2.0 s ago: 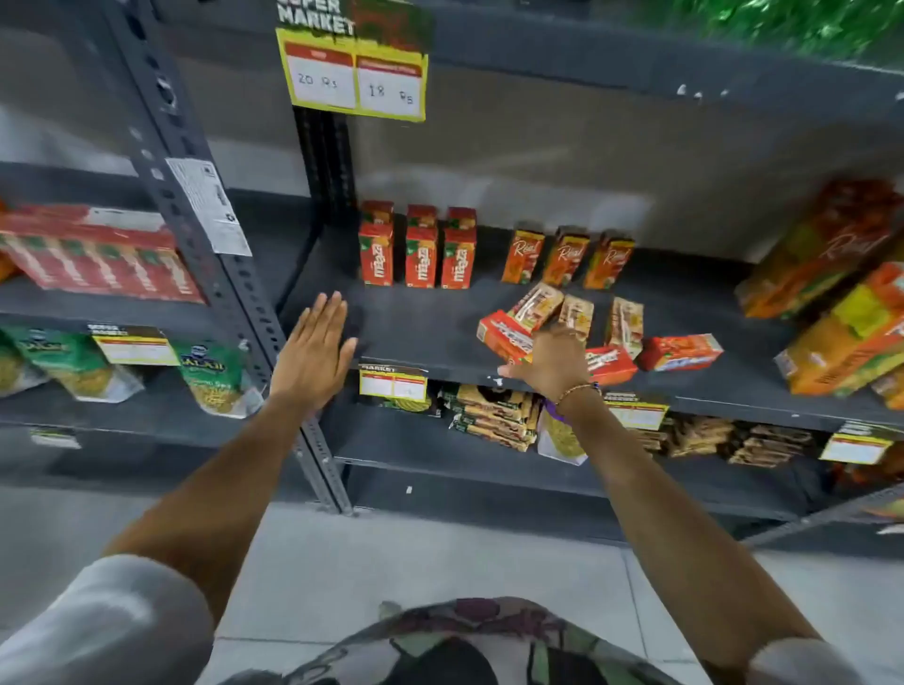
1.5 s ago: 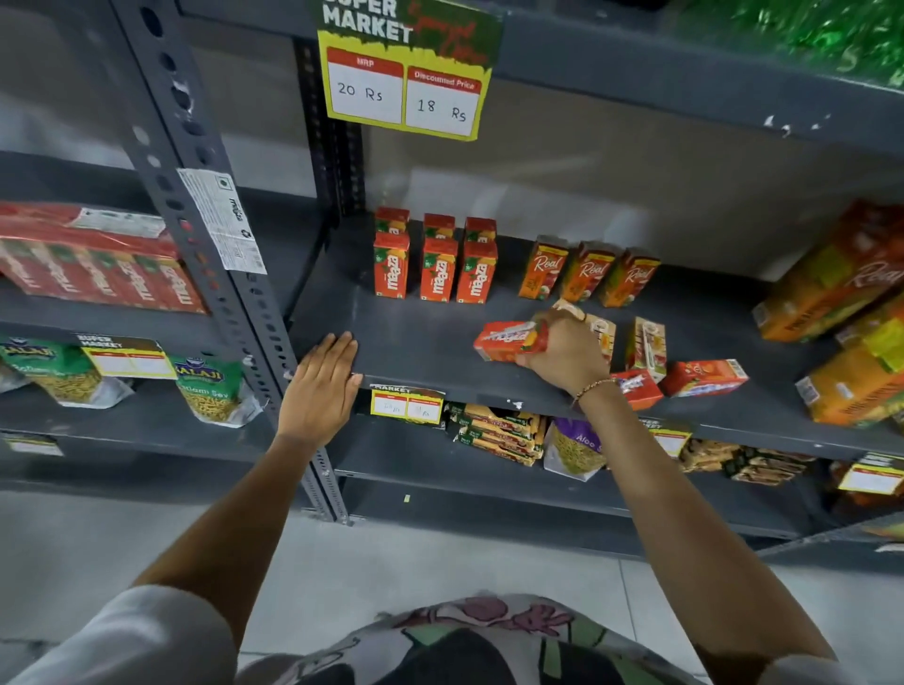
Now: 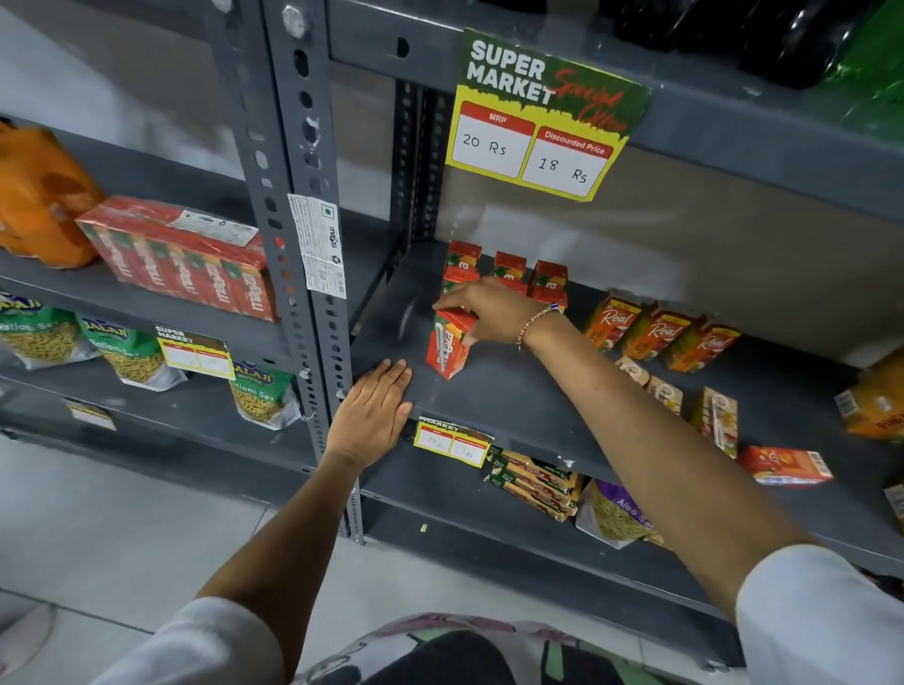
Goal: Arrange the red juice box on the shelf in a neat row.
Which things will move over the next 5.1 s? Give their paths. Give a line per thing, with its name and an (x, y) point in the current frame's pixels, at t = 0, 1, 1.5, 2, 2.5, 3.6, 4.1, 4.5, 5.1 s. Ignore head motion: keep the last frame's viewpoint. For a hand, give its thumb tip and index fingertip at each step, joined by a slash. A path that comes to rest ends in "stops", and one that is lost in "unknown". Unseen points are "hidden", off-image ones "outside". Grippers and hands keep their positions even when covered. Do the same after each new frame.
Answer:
red Maaza juice box: (695, 469) (695, 469) (658, 466) (656, 456) (568, 382) (508, 368) (499, 367) stops
left hand: (404, 391)/(396, 375) (404, 400)/(399, 380) (520, 440)/(511, 412) (513, 436)/(508, 411) (426, 420)/(419, 388) (407, 393)/(400, 377) stops
right hand: (465, 340)/(439, 301) (430, 295)/(474, 333) (670, 478)/(650, 440) (658, 481)/(662, 431) (552, 369)/(601, 358) (547, 358)/(497, 329) (491, 360)/(510, 339) (478, 338)/(511, 339) (482, 322)/(509, 335)

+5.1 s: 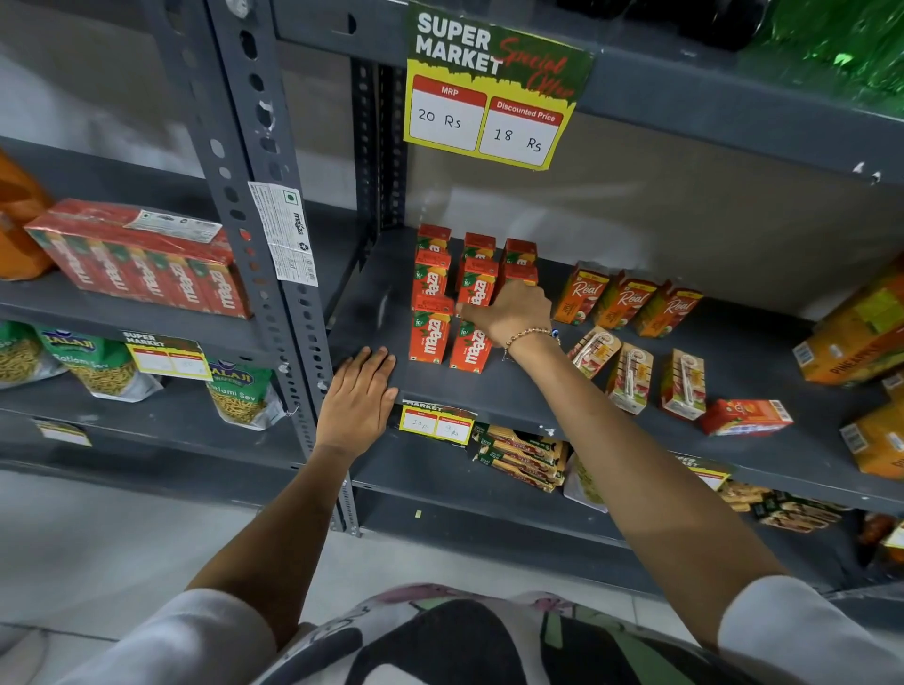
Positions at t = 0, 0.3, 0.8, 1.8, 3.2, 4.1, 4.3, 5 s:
red Maaza juice box: (746, 415) (746, 415) (746, 415) (727, 416) (525, 347) (529, 353) (533, 354) (519, 357)
left hand: (387, 378)/(381, 362) (388, 377)/(381, 362) (459, 417)/(449, 389) (559, 422)/(546, 395) (387, 383)/(381, 360) stops
right hand: (456, 301)/(483, 312) (461, 288)/(490, 319) (611, 368)/(608, 381) (734, 432)/(719, 393) (528, 352)/(539, 327) (546, 345)/(517, 310) (541, 356)/(531, 312) (502, 319)/(539, 323)

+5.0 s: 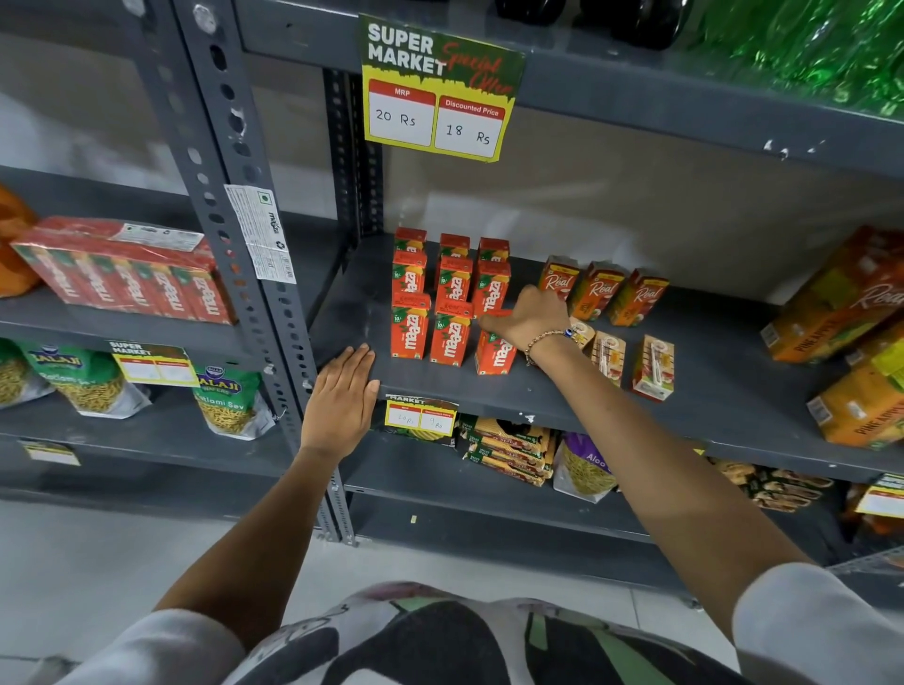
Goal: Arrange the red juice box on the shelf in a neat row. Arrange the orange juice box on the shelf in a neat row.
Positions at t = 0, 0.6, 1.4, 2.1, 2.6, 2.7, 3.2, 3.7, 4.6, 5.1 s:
orange Real juice box: (654, 367) (654, 367) (654, 367) (663, 364) (692, 364) (690, 365) (686, 370) (695, 371) (727, 371) (778, 365)
left hand: (371, 380)/(363, 358) (372, 379)/(365, 359) (544, 412)/(527, 384) stops
right hand: (476, 310)/(513, 313) (483, 293)/(518, 314) (693, 387)/(654, 359) (662, 383)/(660, 346) (671, 355)/(711, 366) (666, 355)/(709, 366) (708, 376)/(684, 321) (695, 370)/(673, 338) (667, 349)/(712, 333) (667, 334)/(649, 299)

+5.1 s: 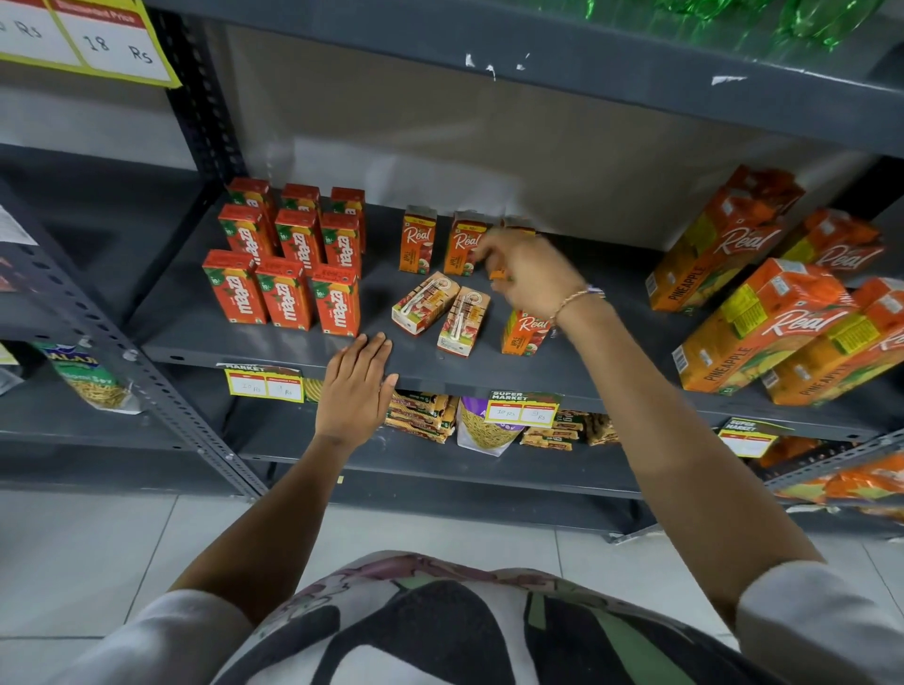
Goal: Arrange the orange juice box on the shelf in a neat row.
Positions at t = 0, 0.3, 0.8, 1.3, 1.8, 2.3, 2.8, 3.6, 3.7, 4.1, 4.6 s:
orange Real juice box: (463, 321) (460, 325) (470, 303) (468, 313) (472, 318) stops
orange Real juice box: (425, 302) (425, 302) (425, 302) (425, 302) (425, 302) (425, 302) (425, 302) (423, 303) (418, 305) (408, 297) (408, 313)
right hand: (497, 288)/(481, 250) (472, 331)/(427, 317) (455, 286)/(497, 277) (449, 301)/(507, 281) (507, 308)/(454, 282) (472, 314)/(482, 291) (446, 288)/(491, 294) (418, 320)/(395, 297) (411, 318)/(395, 288) (395, 297)/(437, 275) (411, 269)/(448, 260)

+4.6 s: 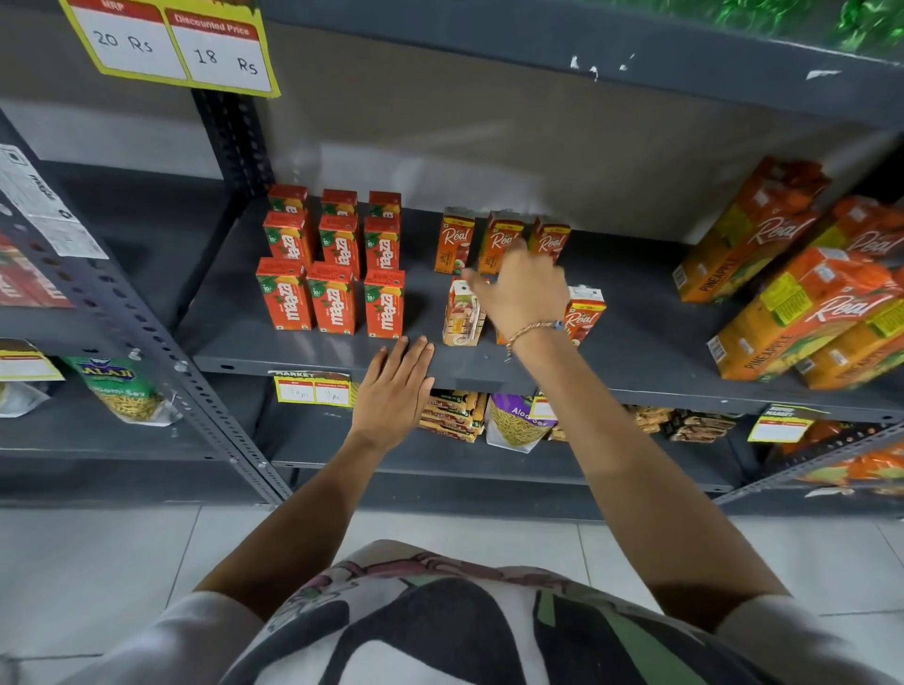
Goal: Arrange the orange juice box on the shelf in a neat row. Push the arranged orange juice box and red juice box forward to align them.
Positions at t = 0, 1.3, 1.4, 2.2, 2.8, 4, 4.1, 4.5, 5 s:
orange Real juice box: (581, 315) (581, 315) (581, 315) (577, 317) (554, 322) (556, 344) stops
orange Real juice box: (463, 314) (465, 319) (466, 319) (473, 309) (479, 316) (477, 337) stops
left hand: (428, 372)/(421, 350) (435, 375)/(429, 347) (454, 370)/(442, 331) (497, 335)/(480, 306) (504, 342)/(495, 312) (508, 362)/(476, 318) (495, 339)/(469, 294) (306, 255)/(288, 235) (318, 310)/(312, 285)

